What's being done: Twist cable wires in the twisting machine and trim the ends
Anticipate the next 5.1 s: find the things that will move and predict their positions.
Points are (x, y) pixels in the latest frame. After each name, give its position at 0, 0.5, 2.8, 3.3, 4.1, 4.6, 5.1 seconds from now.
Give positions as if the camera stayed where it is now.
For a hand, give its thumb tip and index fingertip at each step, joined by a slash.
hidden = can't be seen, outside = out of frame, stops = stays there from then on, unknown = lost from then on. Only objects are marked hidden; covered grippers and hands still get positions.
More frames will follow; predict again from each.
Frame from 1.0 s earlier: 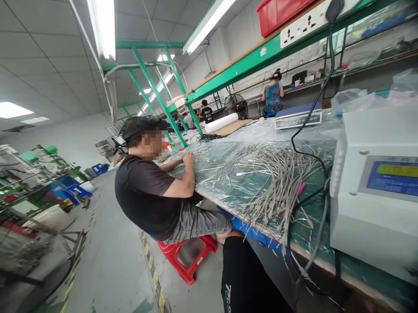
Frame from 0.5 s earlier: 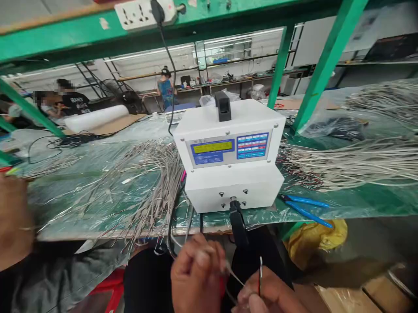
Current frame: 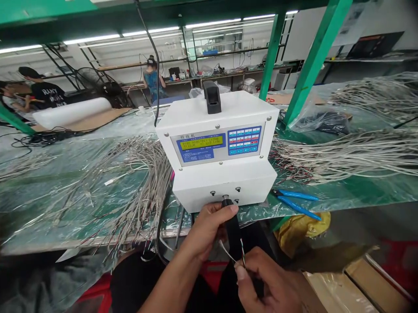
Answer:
grey cable with stripped coloured wires: (240, 263) (242, 249) (255, 294) (254, 304) (240, 271) (245, 263) (242, 261)
blue-handled wire cutters: (294, 201) (294, 201) (294, 201) (294, 201) (290, 200) (302, 235) (288, 248)
left hand: (239, 204)/(229, 222) (239, 204)/(233, 222) (254, 269)/(247, 295) (242, 262)/(239, 288) (236, 264)/(253, 275) (249, 267)/(248, 273) (248, 262)/(248, 252)

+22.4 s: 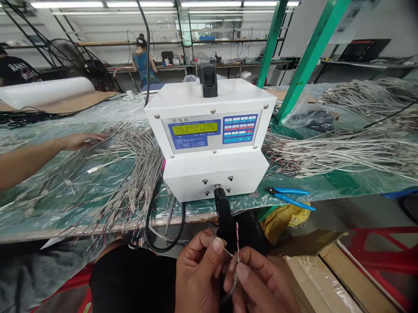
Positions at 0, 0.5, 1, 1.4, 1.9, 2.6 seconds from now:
grey cable with stripped coloured wires: (236, 263) (241, 264) (236, 257) (228, 241) stops
left hand: (223, 237)/(217, 260) (222, 242)/(219, 264) (205, 199)/(202, 217) (230, 191)/(226, 211) (229, 191)/(221, 212) (186, 228)/(197, 253)

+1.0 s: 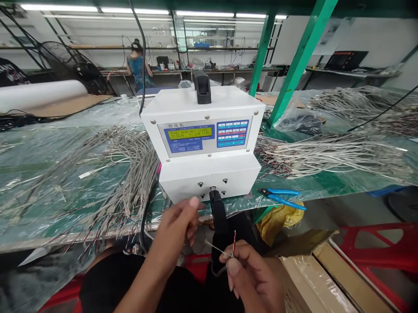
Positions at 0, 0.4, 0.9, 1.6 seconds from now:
grey cable with stripped coloured wires: (231, 256) (224, 241) stops
left hand: (202, 201)/(198, 218) (226, 193)/(221, 212) (224, 193)/(217, 214) (183, 230)/(194, 255)
right hand: (231, 255)/(222, 261) (223, 242)/(216, 251) (226, 236)/(219, 245) (223, 239)/(221, 250)

